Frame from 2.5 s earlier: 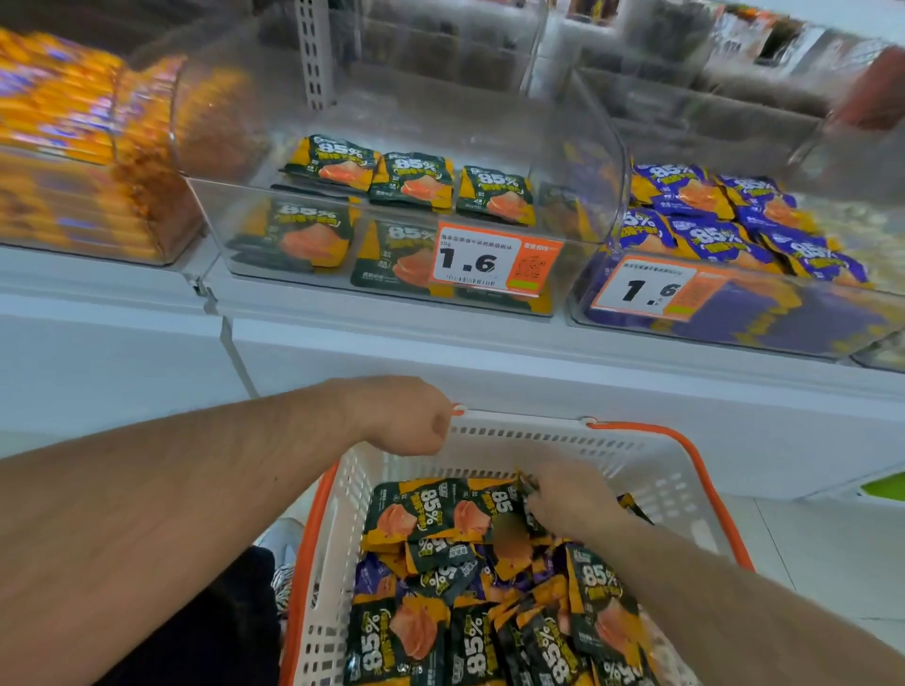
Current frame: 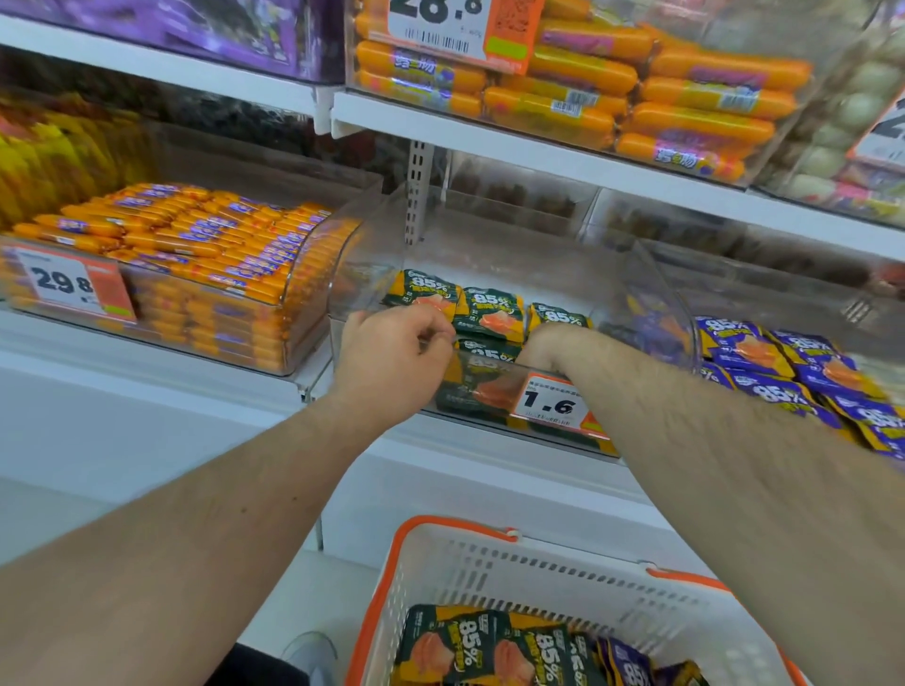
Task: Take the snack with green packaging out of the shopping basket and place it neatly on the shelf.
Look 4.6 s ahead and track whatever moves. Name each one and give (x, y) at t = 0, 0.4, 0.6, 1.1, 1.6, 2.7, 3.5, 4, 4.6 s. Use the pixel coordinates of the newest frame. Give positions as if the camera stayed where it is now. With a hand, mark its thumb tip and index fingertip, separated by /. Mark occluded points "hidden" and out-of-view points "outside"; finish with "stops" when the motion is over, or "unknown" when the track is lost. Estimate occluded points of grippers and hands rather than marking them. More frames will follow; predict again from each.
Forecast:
green 85% snack packet: (581, 659) (581, 659) (581, 659) (581, 659) (597, 649) (538, 343) (565, 400) (559, 411) (557, 401)
left hand: (450, 331)/(460, 341) (491, 357)/(491, 369) (515, 515)/(516, 529) (499, 572)/(488, 588) (502, 566)/(491, 577) (524, 300)/(545, 311) (509, 351)/(506, 327) (513, 361)/(508, 343) (520, 569)/(508, 577)

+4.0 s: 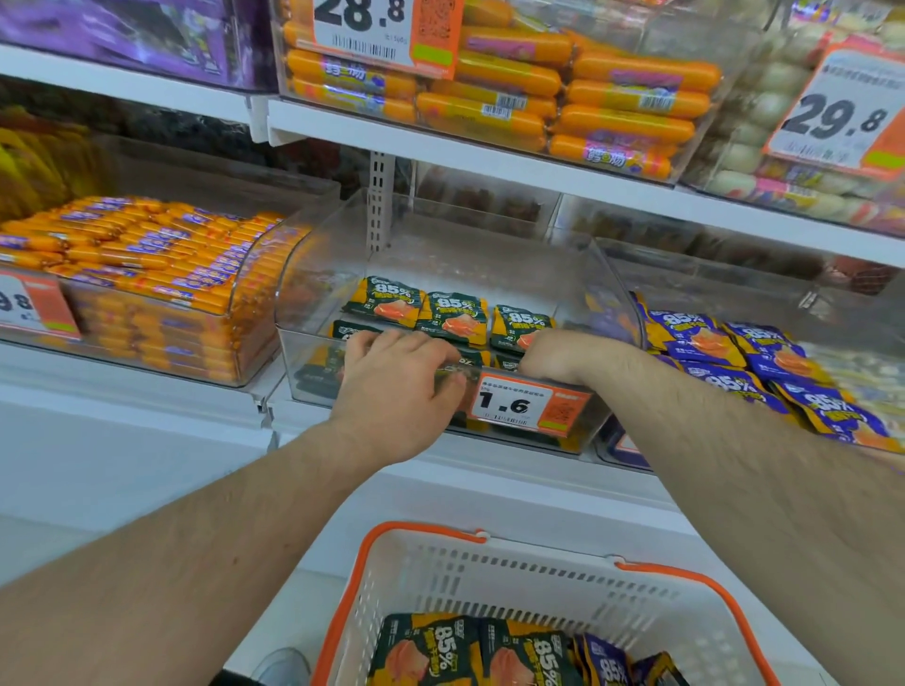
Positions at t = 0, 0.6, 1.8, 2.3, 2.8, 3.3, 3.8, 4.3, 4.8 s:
green 85% snack packet: (525, 656) (525, 656) (519, 578) (533, 558) (575, 483) (446, 274) (381, 299) (375, 300) (383, 296)
left hand: (463, 362)/(461, 345) (481, 569)/(470, 579) (478, 537)/(467, 495) (481, 531)/(495, 531) (511, 470)/(503, 430) (440, 328)/(393, 297) (447, 342)/(370, 356) (447, 344)/(382, 360) (439, 304)/(419, 320)
right hand: (523, 371)/(538, 387) (524, 588)/(515, 592) (546, 539)/(533, 541) (605, 515)/(563, 506) (585, 470)/(585, 443) (469, 283)/(466, 266) (378, 302)/(411, 302) (374, 300)/(409, 309) (419, 278)/(427, 280)

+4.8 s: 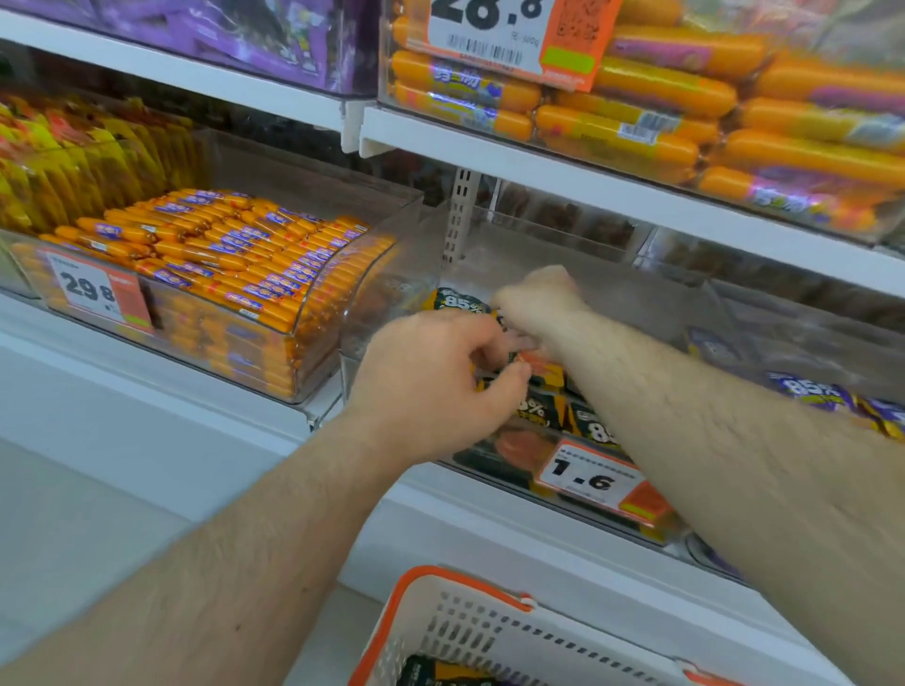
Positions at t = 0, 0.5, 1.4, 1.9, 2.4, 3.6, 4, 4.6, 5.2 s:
green 85% snack packet: (441, 673) (441, 673) outside (519, 572) (588, 508) (517, 338) (525, 347) stops
left hand: (530, 362)/(498, 370) outside outside/(483, 661) (513, 573)/(509, 564) (601, 430)/(599, 437) (484, 364)/(471, 372) (502, 360)/(506, 359) outside outside/(505, 685)
right hand: (497, 306)/(505, 309) (558, 624)/(558, 643) outside (596, 639)/(620, 599) (612, 567)/(651, 520) (484, 367)/(506, 327) (500, 321)/(523, 298) (555, 669)/outside outside

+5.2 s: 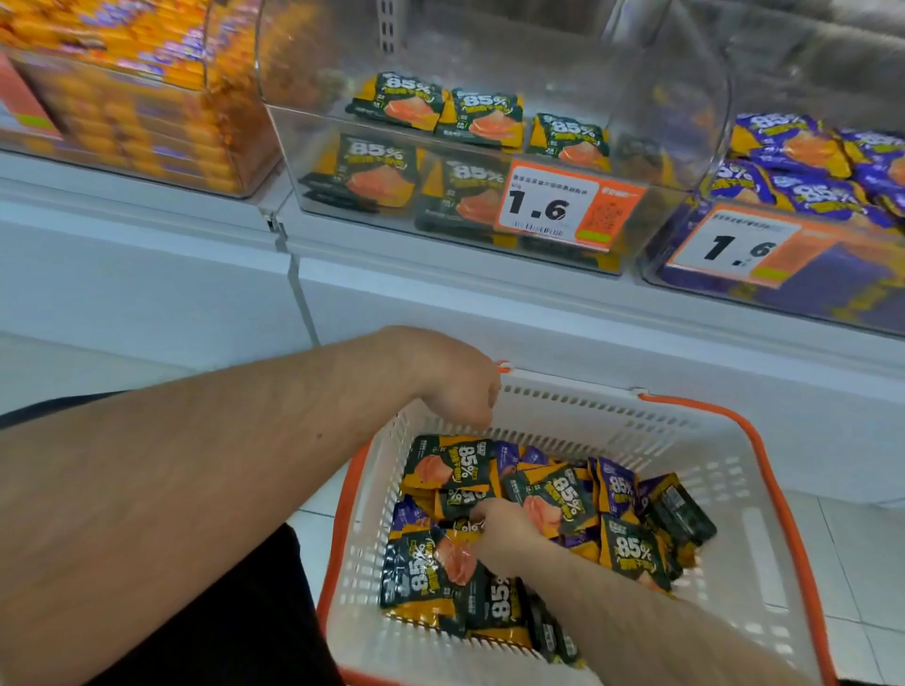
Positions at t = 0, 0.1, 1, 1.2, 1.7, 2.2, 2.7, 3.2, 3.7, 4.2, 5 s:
green 85% snack packet: (433, 570) (459, 543) (537, 229) (532, 167) (556, 103) (543, 125) (557, 134) (572, 138) stops
green 85% snack packet: (462, 501) (462, 501) (462, 501) (462, 501) (462, 501) (462, 501) (462, 501) (462, 501) (462, 501) (470, 501) (524, 436)
left hand: (493, 414)/(487, 409) (492, 414)/(484, 405) (485, 215)/(483, 228) (499, 160)/(500, 182) (454, 97)/(455, 108) (464, 101)/(462, 128) (467, 95)/(466, 131) (539, 183)/(545, 182) (497, 394)/(495, 392) (500, 398)/(492, 395) (563, 417)/(550, 393)
right hand: (482, 540)/(473, 519) (490, 514)/(478, 504) (549, 303)/(573, 239) (499, 291)/(526, 202) (519, 69)/(557, 76) (550, 141)/(551, 158) (554, 141)/(553, 155) (583, 107)/(579, 124) (523, 487)/(527, 492) (492, 500)/(493, 500) (567, 395)/(544, 399)

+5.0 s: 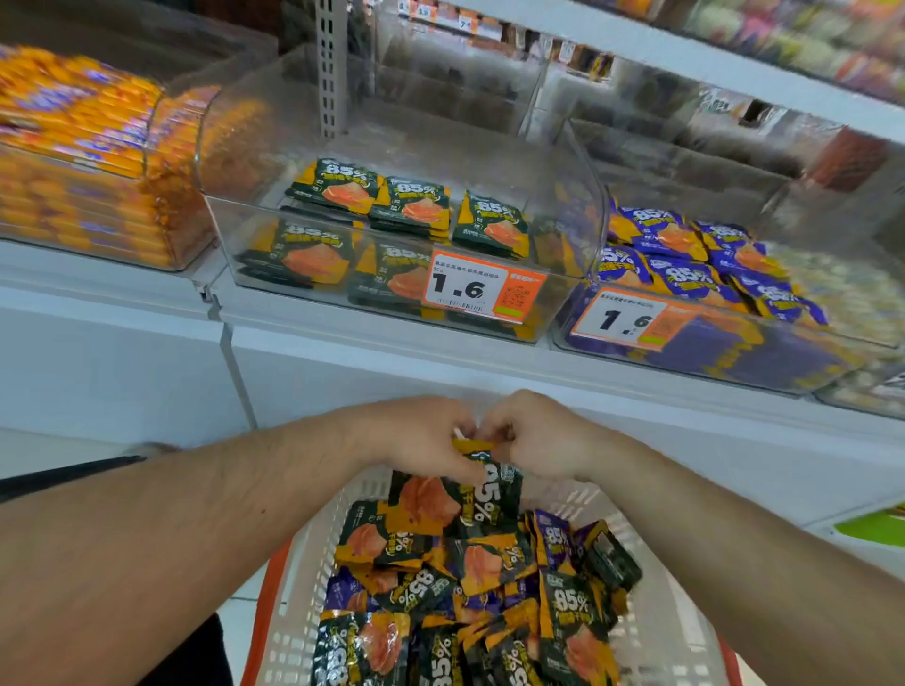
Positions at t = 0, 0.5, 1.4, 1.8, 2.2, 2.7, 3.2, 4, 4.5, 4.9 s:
green 85% snack packet: (455, 495) (479, 314) (304, 229) (310, 242) (297, 247) stops
green 85% snack packet: hidden hidden hidden hidden hidden hidden (399, 561) (424, 489) (423, 364) (449, 162)
left hand: (490, 474)/(479, 451) (442, 310)/(452, 299) (309, 237)/(301, 206) (306, 237)/(304, 201) (348, 254)/(346, 256) (403, 464)/(391, 470) (412, 459)/(416, 453) (419, 440)/(395, 436) (408, 323)/(403, 323) (313, 177)/(318, 149)
right hand: (495, 452)/(475, 457) (514, 338)/(559, 316) (345, 208)/(331, 208) (325, 233)/(329, 229) (354, 169)/(342, 178) (429, 497)/(426, 504) (405, 534)/(405, 542) (451, 463)/(456, 469) (479, 315)/(485, 301) (503, 151)/(500, 133)

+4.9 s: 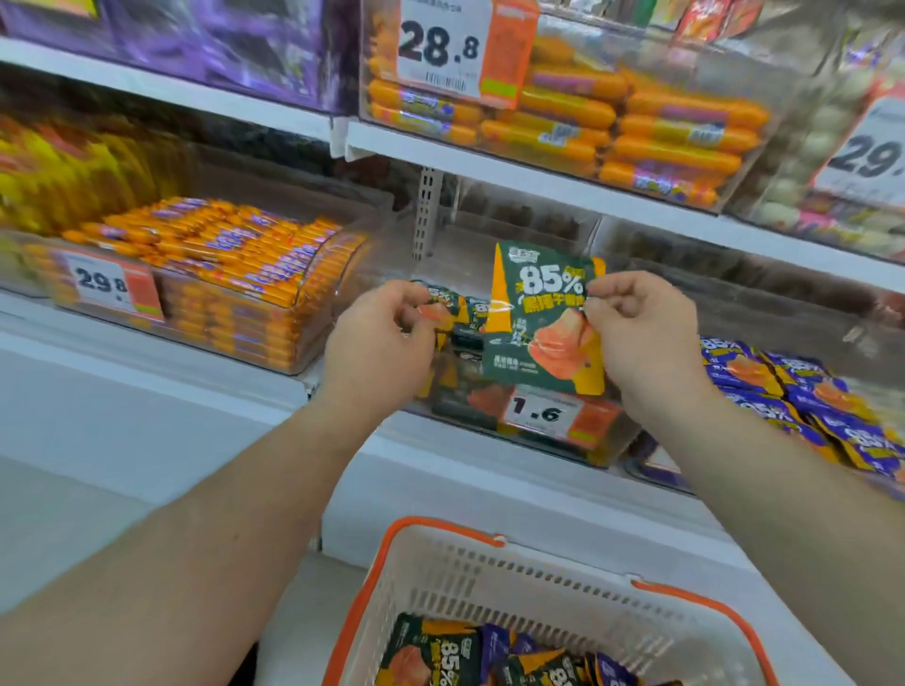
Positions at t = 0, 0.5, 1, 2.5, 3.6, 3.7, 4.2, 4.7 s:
green 85% snack packet: (546, 318) (483, 376) (482, 386) stops
green 85% snack packet: (544, 672) (544, 672) (544, 672) (542, 678) (600, 525) (597, 507) (583, 320) (562, 375)
left hand: (426, 316)/(432, 294) (428, 359)/(425, 312) (436, 372)/(431, 327) (502, 593)/(496, 580) (524, 468)/(535, 493) (532, 457)/(533, 483) (465, 436)/(456, 362) (464, 424)/(464, 349)
right hand: (585, 301)/(585, 291) (519, 362)/(511, 353) (515, 372)/(514, 373) outside (535, 533)/(578, 486) (533, 522)/(577, 478) (546, 298)/(587, 269) (540, 378)/(565, 375)

